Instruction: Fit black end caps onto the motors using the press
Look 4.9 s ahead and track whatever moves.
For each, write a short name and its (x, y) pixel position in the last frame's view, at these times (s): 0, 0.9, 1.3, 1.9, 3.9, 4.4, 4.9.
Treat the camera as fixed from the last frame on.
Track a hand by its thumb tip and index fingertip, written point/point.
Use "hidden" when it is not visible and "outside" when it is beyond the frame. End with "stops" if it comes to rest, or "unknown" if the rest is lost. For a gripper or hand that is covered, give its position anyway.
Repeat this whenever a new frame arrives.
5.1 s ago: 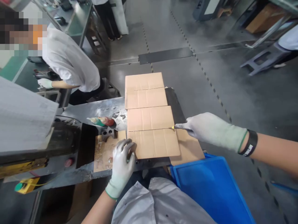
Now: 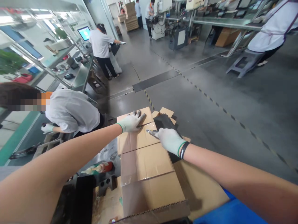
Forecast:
yellow and black utility knife: (153, 133) (175, 141) (199, 163) (199, 147) hidden hidden hidden
cardboard box: (150, 179) (150, 179) (150, 179) (150, 179) (150, 179) (150, 179) (152, 170)
left hand: (142, 127)/(146, 115) (146, 138)/(145, 129) (149, 135)/(143, 127) (135, 141)/(131, 134) outside outside outside/(134, 220)
right hand: (164, 135)/(149, 131) (174, 147)/(171, 134) (197, 168)/(194, 156) (199, 154)/(194, 140) unknown

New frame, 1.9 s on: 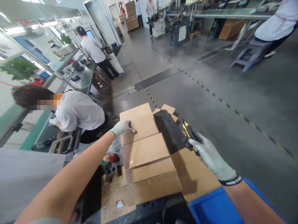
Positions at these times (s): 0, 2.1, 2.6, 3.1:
cardboard box: (149, 167) (149, 167) (149, 167) (152, 160)
left hand: (136, 134)/(132, 128) outside outside (123, 202)/(135, 196)

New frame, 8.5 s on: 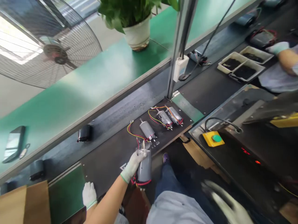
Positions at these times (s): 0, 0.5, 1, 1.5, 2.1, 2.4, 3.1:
grey cylindrical motor with wires: (144, 166) (201, 214) outside outside outside outside outside
left hand: (148, 153)/(149, 151) (211, 208)/(214, 192) outside/(268, 215) outside/(257, 212) outside/(252, 209) outside/(249, 212) outside/(259, 217)
right hand: (201, 178)/(195, 171) (215, 173)/(202, 173) (280, 202)/(250, 187) outside outside unknown

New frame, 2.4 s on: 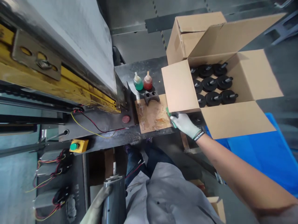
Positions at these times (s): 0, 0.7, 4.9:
grey cylindrical motor with wires: (114, 200) (114, 192) (27, 202)
thin green stick: (167, 115) (170, 125) (167, 118)
left hand: (112, 182)/(119, 175) (112, 197)/(113, 180) (61, 192)/(34, 168)

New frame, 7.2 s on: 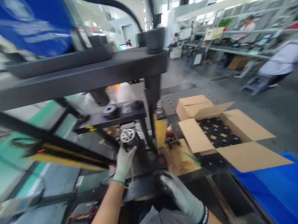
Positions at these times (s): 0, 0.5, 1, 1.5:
round black end cap: hidden (214, 125) (222, 148) (133, 203)
left hand: (132, 145)/(125, 140) (130, 150)/(130, 149) (150, 172)/(147, 161) (129, 199)/(130, 189)
right hand: (159, 177)/(156, 174) (212, 125)/(214, 124) (228, 142)/(220, 140) (138, 201)/(134, 192)

